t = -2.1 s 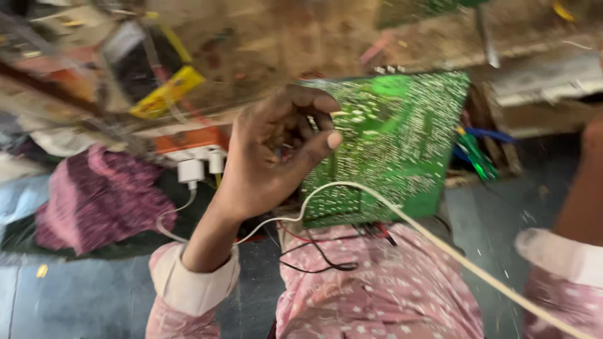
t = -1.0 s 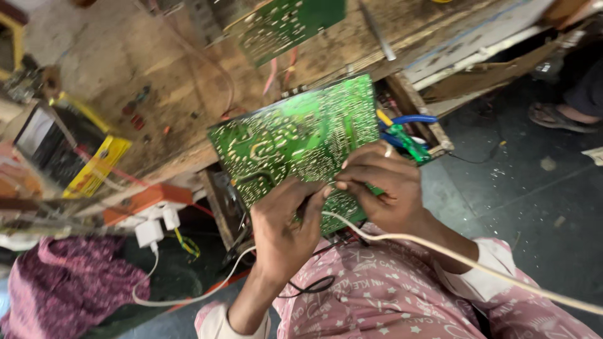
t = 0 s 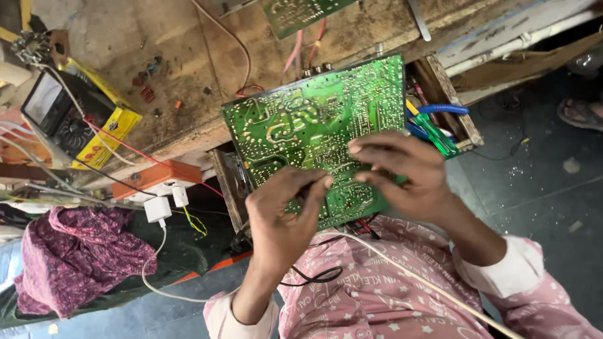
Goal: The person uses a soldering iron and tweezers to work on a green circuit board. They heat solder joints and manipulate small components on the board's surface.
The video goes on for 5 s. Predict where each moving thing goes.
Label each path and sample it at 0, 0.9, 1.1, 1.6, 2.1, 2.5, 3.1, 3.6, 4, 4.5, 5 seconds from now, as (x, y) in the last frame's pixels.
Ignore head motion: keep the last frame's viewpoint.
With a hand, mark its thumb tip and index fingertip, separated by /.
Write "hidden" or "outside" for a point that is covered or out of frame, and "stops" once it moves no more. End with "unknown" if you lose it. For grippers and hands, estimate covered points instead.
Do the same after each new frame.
metal tweezers: (417, 16) (431, 20) (434, 21) (371, 131) (367, 150) (366, 150) (357, 144) (358, 143) (360, 144) (360, 143) (367, 138)
thin piece of solder wire: (334, 173) (305, 156) (303, 152) (317, 139) (326, 127) (326, 136) hidden hidden hidden hidden hidden
left hand: (325, 179)/(321, 169) (295, 166)/(289, 158) (295, 160)/(288, 157) (310, 149)/(306, 148) (318, 131)/(317, 120) (319, 142)/(318, 130) (279, 172)/(278, 160) stops

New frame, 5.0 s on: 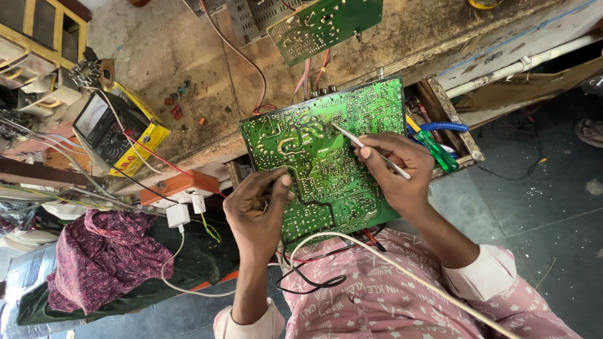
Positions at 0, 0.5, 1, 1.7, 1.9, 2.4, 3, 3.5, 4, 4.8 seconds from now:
metal tweezers: (370, 152) (361, 158) (363, 157) (382, 129) (380, 128) (388, 122) (383, 124) stops
right hand: (366, 150)/(363, 140) (355, 161)/(354, 148) (359, 161)/(357, 147) (377, 130)/(373, 121) (370, 133)/(373, 121) (369, 125)/(380, 112) (362, 130)/(369, 113) (355, 134)/(367, 118) (354, 132)/(364, 119) (361, 129)/(374, 120)

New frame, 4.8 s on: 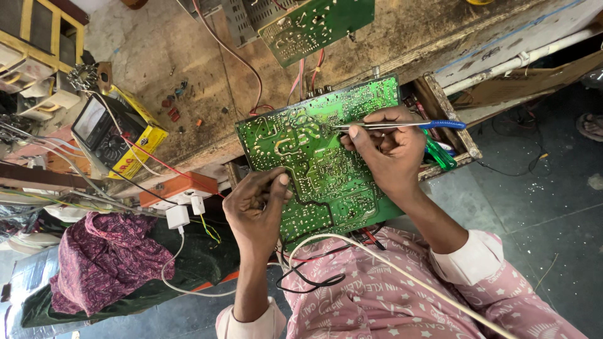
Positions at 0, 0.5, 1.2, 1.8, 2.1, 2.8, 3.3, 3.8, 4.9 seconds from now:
right hand: (357, 129)/(369, 120) (348, 128)/(366, 110) (349, 127)/(368, 115) (349, 128)/(367, 116) (349, 129)/(367, 117) (349, 127)/(367, 115) (349, 127)/(366, 116) (345, 131)/(361, 121) (343, 129)/(360, 119)

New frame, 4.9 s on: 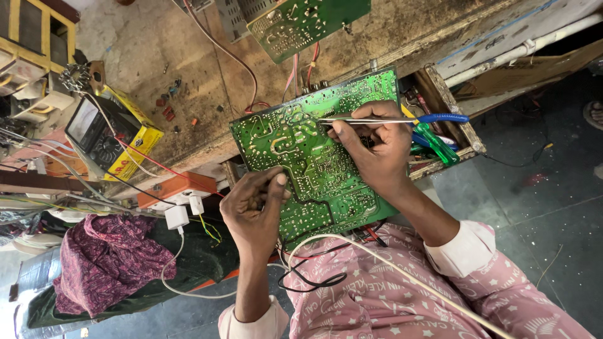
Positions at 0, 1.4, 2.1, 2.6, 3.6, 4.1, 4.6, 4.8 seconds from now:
thin piece of solder wire: hidden hidden hidden hidden (315, 166) (312, 152) (308, 149) (305, 149)
left hand: (280, 177)/(279, 168) (281, 176)/(279, 168) (281, 176)/(280, 167) (280, 177)/(278, 168) (311, 175)/(304, 164) (305, 168)/(297, 158) (296, 159)/(291, 150) (298, 159)/(294, 151)
right hand: (341, 126)/(358, 115) (344, 129)/(362, 116) (342, 130)/(358, 118) (349, 129)/(367, 119) (473, 77)/(477, 83) outside outside outside

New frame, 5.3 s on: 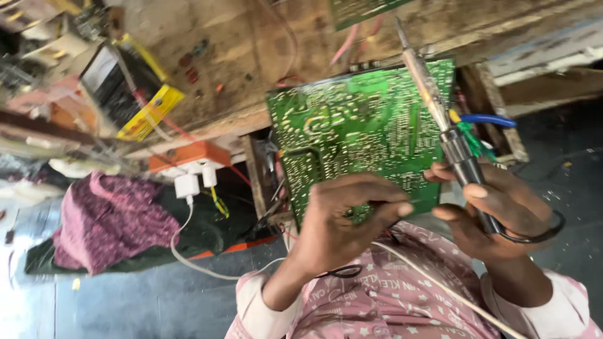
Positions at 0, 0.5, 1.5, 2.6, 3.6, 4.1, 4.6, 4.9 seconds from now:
black-handled soldering iron: (450, 137) (400, 156) (461, 121) stops
thin piece of solder wire: (415, 202) (393, 190) (352, 125) (349, 122) (355, 121) stops
left hand: (401, 209)/(401, 197) (381, 197)/(378, 190) (342, 136)/(332, 129) (340, 131)/(331, 127) (344, 131)/(337, 129) stops
right hand: (443, 208)/(470, 185) (409, 188)/(422, 188) (536, 127)/(516, 124) (537, 126)/(519, 129) (531, 127)/(517, 131) (530, 126)/(514, 126) stops

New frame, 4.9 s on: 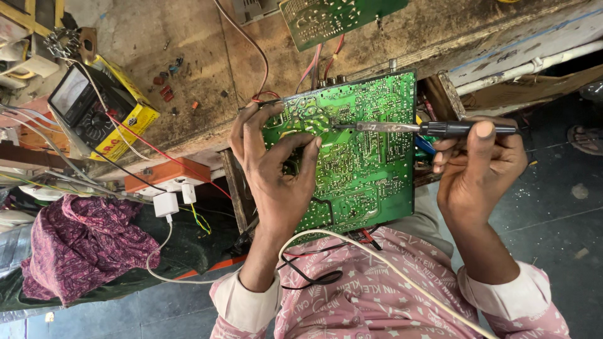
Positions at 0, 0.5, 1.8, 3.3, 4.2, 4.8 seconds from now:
right hand: (486, 129)/(473, 134) (486, 127)/(473, 132) (479, 137)/(469, 136) (478, 119)/(459, 126) (481, 129)/(468, 137) (482, 132)/(467, 141)

